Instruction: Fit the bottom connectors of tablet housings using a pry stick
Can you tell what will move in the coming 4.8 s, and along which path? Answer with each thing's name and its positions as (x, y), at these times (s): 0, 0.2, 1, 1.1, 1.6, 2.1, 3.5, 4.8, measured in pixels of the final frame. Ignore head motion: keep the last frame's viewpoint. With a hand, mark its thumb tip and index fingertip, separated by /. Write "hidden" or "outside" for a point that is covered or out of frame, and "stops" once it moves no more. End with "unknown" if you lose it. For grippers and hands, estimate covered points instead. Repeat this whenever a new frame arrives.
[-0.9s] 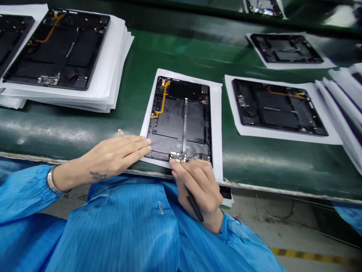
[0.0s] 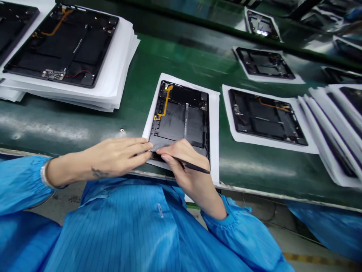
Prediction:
black pry stick: (186, 164) (189, 167) (215, 176) (225, 174) (260, 189) (321, 153) (303, 223) (162, 172)
black tablet housing on white sheet: (181, 124) (181, 124) (181, 124) (181, 124) (179, 111) (66, 48) (64, 39) (64, 39)
black tablet housing on white sheet: (265, 63) (265, 63) (265, 63) (265, 63) (265, 63) (265, 63) (179, 130) (180, 129)
left hand: (140, 157)/(153, 154) (139, 154)/(153, 150) (146, 135)/(166, 119) (148, 126)/(163, 98) (180, 72)/(172, 81) outside (171, 181)/(164, 180) (148, 154)/(149, 153)
right hand: (163, 154)/(156, 158) (169, 157)/(163, 160) (190, 164)/(180, 163) (196, 160)/(185, 159) (243, 176)/(216, 162) (273, 135)/(268, 128) (256, 205)/(251, 182) (162, 160)/(154, 164)

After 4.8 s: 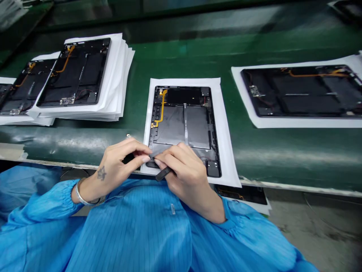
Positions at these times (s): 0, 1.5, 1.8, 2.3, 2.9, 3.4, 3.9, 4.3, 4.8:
black pry stick: (165, 172) (165, 178) (171, 163) (168, 163) (174, 170) (181, 178) (186, 209) (202, 214) (182, 169)
left hand: (147, 155)/(149, 155) (141, 171)/(149, 161) (147, 164)/(153, 147) (146, 165)/(154, 148) (147, 165)/(154, 149) (138, 162)/(144, 141) (140, 165)/(151, 160) (143, 166)/(155, 160) (151, 168)/(158, 161)
right hand: (164, 159)/(156, 165) (156, 192)/(154, 152) (170, 162)/(151, 156) (165, 162)/(153, 157) (156, 169)/(155, 164) (175, 162)/(162, 148) (162, 182)/(154, 173) (182, 180)/(170, 170) (161, 164)/(154, 165)

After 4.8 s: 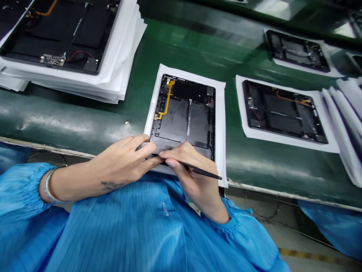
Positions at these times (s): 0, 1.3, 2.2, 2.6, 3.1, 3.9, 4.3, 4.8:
black pry stick: (189, 167) (210, 177) (225, 198) (205, 182) (199, 184) (215, 186) (226, 187) (279, 199)
black tablet housing on white sheet: (184, 122) (184, 122) (184, 122) (184, 122) (184, 122) (184, 122) (184, 122) (182, 111)
left hand: (150, 161)/(156, 155) (138, 158)/(150, 155) (148, 124)/(170, 98) (150, 161)/(162, 159) (148, 161)/(160, 159) (148, 159)/(157, 159) (149, 132)/(160, 102) (175, 72)/(165, 83)
right hand: (165, 159)/(159, 159) (180, 166)/(174, 165) (191, 175)/(184, 173) (180, 171)/(174, 167) (175, 170)/(168, 167) (188, 172)/(182, 172) (197, 169)/(188, 168) (234, 170)/(221, 167)

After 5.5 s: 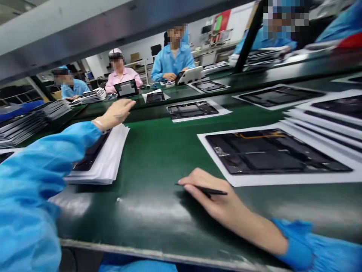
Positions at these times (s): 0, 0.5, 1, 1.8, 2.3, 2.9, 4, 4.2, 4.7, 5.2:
black pry stick: (203, 189) (209, 195) (205, 190) outside (176, 251) (148, 256) (145, 266) (144, 264) (146, 239) (153, 227)
black tablet housing on white sheet: (192, 110) (192, 109) (193, 109) (167, 189) (169, 187) stops
left hand: (129, 114)/(135, 105) (175, 120)/(177, 116) (176, 121)/(176, 118) (168, 255)/(170, 251) (134, 232)/(137, 234) (140, 222)/(139, 219) (130, 224)/(133, 225) (124, 223)/(132, 218) (126, 233)/(134, 225) (132, 230)/(141, 210)
right hand: (189, 183)/(184, 187) (193, 190)/(188, 196) (191, 187)/(187, 194) outside/(185, 251) (161, 237)/(147, 227) (144, 226)/(142, 231) (145, 235)/(138, 224) (143, 234)/(138, 224) (138, 252)/(141, 210) (151, 228)/(138, 221)

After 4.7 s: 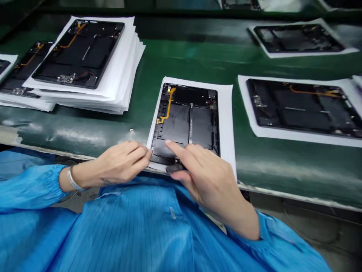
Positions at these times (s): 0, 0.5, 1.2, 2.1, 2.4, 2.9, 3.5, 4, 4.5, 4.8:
black pry stick: (175, 168) (173, 158) hidden (187, 206) (200, 213) (187, 165) (209, 176) (205, 198) (223, 189) (247, 188)
left hand: (145, 160)/(151, 155) (149, 159)/(159, 144) (149, 158)/(159, 145) (141, 159)/(154, 154) (142, 160)/(155, 154) (152, 163)/(160, 157) (144, 160)/(158, 155) (148, 161)/(160, 159) (160, 116)/(162, 97) (174, 100)/(169, 110)
right hand: (170, 177)/(166, 144) (169, 158)/(155, 152) (159, 166)/(157, 164) (162, 182)/(157, 168) (181, 181)/(174, 169) (166, 158)/(160, 160) (181, 166)/(175, 167) (183, 177)/(174, 175) (195, 170)/(187, 170) (213, 169)/(205, 166)

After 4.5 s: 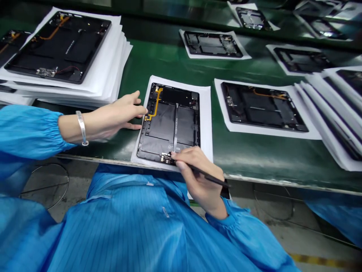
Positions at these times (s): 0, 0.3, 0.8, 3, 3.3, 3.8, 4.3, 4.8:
black pry stick: (201, 173) (219, 170) (254, 136) (238, 177) (209, 143) (164, 156) (179, 147) (160, 158)
black tablet housing on white sheet: (171, 125) (174, 123) (44, 16) (58, 41) stops
left hand: (147, 111)/(149, 93) (159, 96)/(155, 105) outside (128, 138)/(135, 138) (146, 133)/(145, 136) (138, 138)/(142, 141) (145, 135)/(146, 141) (144, 142)/(145, 141)
right hand: (178, 159)/(171, 159) (193, 157)/(186, 154) (234, 126)/(226, 124) (215, 155)/(194, 145) (192, 132)/(174, 126) (157, 142)/(151, 143) (162, 139)/(157, 138) (153, 145)/(149, 152)

